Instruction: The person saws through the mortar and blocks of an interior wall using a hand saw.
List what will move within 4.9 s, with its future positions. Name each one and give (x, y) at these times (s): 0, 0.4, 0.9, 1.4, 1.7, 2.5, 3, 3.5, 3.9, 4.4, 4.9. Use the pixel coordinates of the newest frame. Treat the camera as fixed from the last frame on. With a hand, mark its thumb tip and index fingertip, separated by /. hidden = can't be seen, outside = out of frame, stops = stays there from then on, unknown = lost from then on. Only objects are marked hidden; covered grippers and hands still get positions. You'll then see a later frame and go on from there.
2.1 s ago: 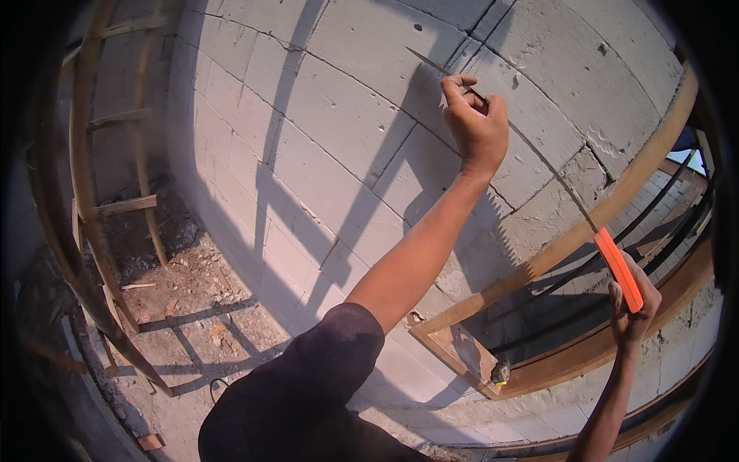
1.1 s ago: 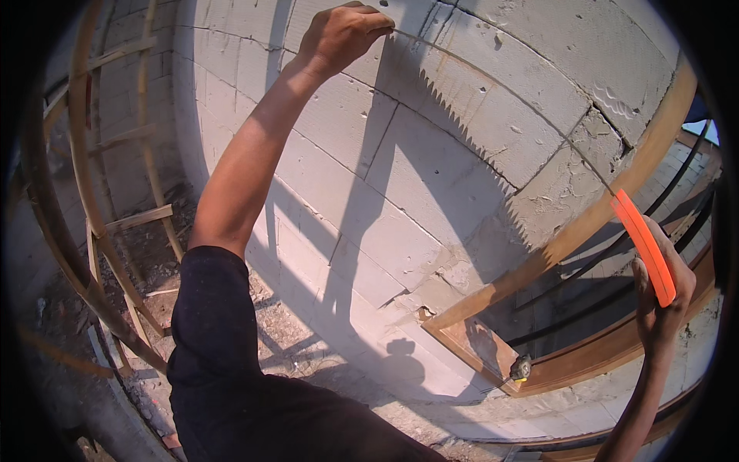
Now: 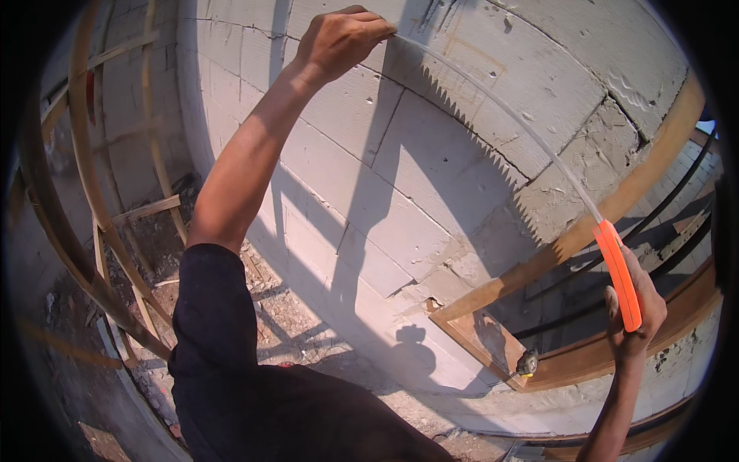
hand saw with orange handle: (543, 144) (546, 141) (571, 156) (607, 190) (627, 222) (583, 254) (396, 205) (358, 198) (335, 159) (333, 141) (327, 133)
left hand: (390, 37)/(393, 29) (388, 28)/(393, 22) (393, 29)/(397, 24) (431, 41)/(436, 37) (466, 63)/(468, 56) (497, 158)/(507, 123) (350, 340)/(347, 302) (379, 131)/(359, 115) (359, 85)/(350, 95) (365, 61)/(355, 70) (366, 51)/(356, 60)
right hand: (610, 288)/(627, 249) (621, 280)/(634, 241) (641, 289)/(648, 248) (659, 310)/(669, 277) (660, 331)/(671, 302) (602, 405)/(622, 373) (310, 337)/(340, 325) (275, 295)/(311, 277) (279, 270)/(310, 249) (269, 246)/(298, 230) (268, 238)/(297, 221)

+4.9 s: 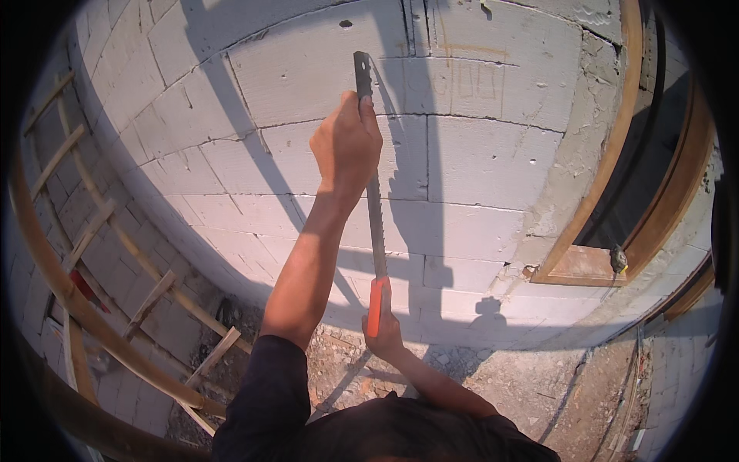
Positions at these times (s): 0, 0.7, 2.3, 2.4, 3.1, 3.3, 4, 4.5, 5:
hand saw with orange handle: (374, 196) (371, 204) (379, 234) (380, 233) (374, 210) (381, 247) (380, 235) (377, 211) (378, 226)
left hand: (368, 100)/(362, 114) (371, 107)/(363, 119) (374, 135)/(369, 149) (374, 133)/(369, 147) (369, 103)/(364, 120) (378, 161)/(375, 173) (375, 137)/(372, 152) (367, 105)/(365, 120) (365, 117)/(362, 132)
right hand: (368, 316)/(389, 286) (362, 329)/(383, 296) (375, 345)/(393, 312) (374, 346)/(391, 313) (373, 334)/(395, 298) (380, 359)/(398, 325) (378, 351)/(397, 318) (381, 331)/(401, 296) (379, 342)/(400, 308)

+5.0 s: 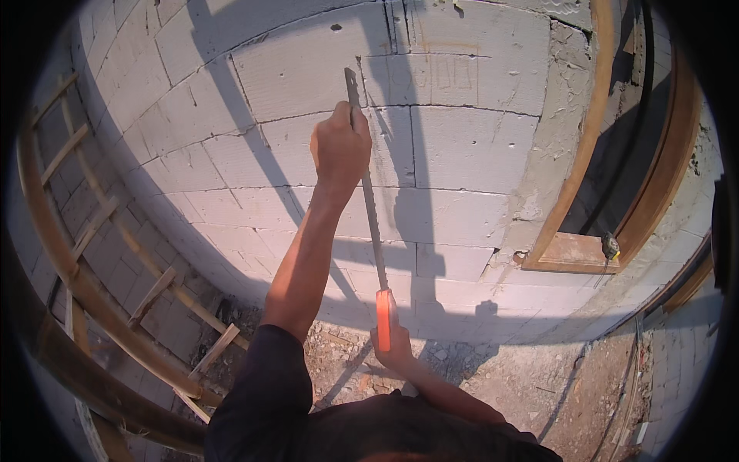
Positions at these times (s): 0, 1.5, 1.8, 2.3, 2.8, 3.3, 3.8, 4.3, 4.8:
hand saw with orange handle: (371, 210) (373, 211) (364, 187) (370, 227) (480, 198) (581, 90) (545, 83) stops
left hand: (358, 109)/(355, 123) (361, 113)/(356, 130) (364, 93)/(359, 108) (369, 125)/(366, 135) (366, 93)/(366, 114) (343, 30)/(314, 39) (320, 72)/(344, 96) (339, 69)/(352, 79) (336, 61)/(345, 72)
right hand: (375, 327)/(394, 292) (374, 335)/(387, 301) (364, 316)/(378, 279) (362, 347)/(385, 309) (543, 319)/(554, 276) (678, 176)/(664, 132) (654, 160)/(639, 115) (640, 152)/(626, 114) (634, 155)/(620, 120)

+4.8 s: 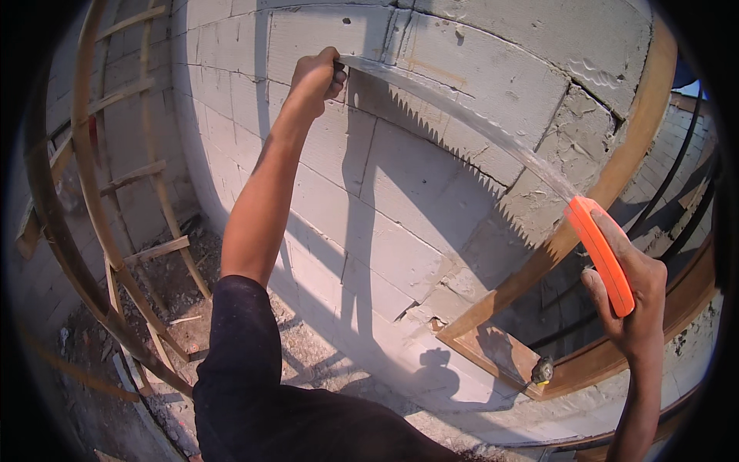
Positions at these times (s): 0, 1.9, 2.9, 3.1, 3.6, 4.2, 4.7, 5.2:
hand saw with orange handle: (510, 146) (605, 206) (511, 158) (511, 162) (595, 221) (519, 167) (530, 164) (598, 214)
left hand: (337, 53)/(339, 65) (446, 85)/(451, 108) (340, 59)/(339, 74) (338, 58)/(338, 71) (415, 71)/(412, 87) (332, 59)/(328, 74) (348, 51)/(344, 64) (427, 91)/(429, 108)
right hand: (595, 279)/(597, 227) (662, 377)/(668, 361) (603, 313)/(601, 243) (590, 305)/(589, 238) (642, 348)/(654, 316) (608, 312)/(603, 252) (609, 300)/(608, 255) unknown

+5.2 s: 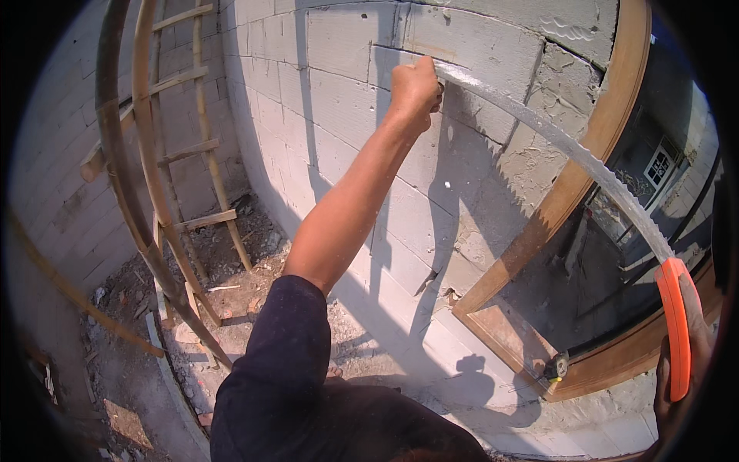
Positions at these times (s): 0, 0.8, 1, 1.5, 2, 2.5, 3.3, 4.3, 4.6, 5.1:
hand saw with orange handle: (603, 176) (521, 122) (576, 151) (559, 169) (504, 105) (589, 181) (504, 114) (562, 157) (466, 108) (517, 127)
left hand: (428, 64)/(429, 77) (366, 41)/(363, 51) (391, 43)/(389, 54) (386, 55)/(386, 68) (359, 44)/(355, 53) (421, 54)/(424, 69) (366, 44)/(364, 54) (429, 74)/(431, 89) (356, 47)/(354, 58) (376, 42)/(374, 48)

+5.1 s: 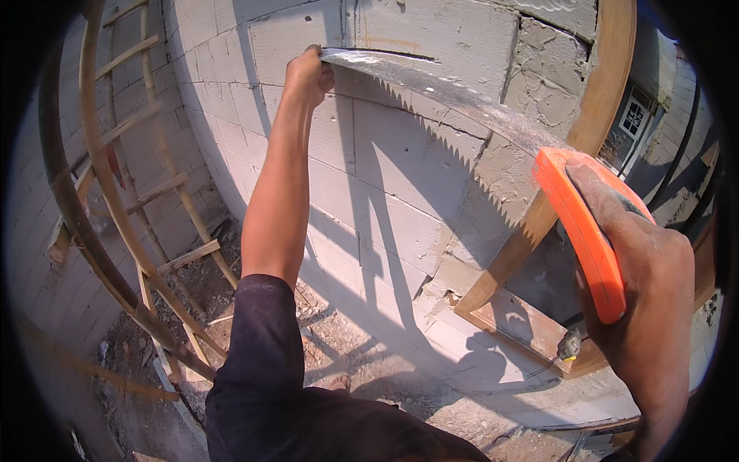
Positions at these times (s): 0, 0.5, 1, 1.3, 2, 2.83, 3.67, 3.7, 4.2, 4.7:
hand saw with orange handle: (506, 122) (564, 216) (416, 291) (419, 290) (371, 297) (399, 284) (428, 209) (429, 209) (440, 215) (413, 241)
left hand: (331, 45)/(330, 52) (393, 79)/(398, 99) (421, 200)/(406, 213) (365, 320)/(359, 316) (333, 373)/(323, 375) (336, 358)/(333, 364) (392, 309)/(392, 309) (393, 309)/(394, 309) (403, 318)/(408, 308) (376, 328)/(377, 328)
right hand: (612, 284)/(600, 200) (616, 365)/(632, 331) (376, 390)/(397, 368) (355, 379)/(376, 358) (313, 399)/(353, 358) (404, 220)/(437, 232) (463, 84)/(482, 100) (463, 83)/(483, 99) (466, 84)/(484, 97) (453, 131)/(466, 143)

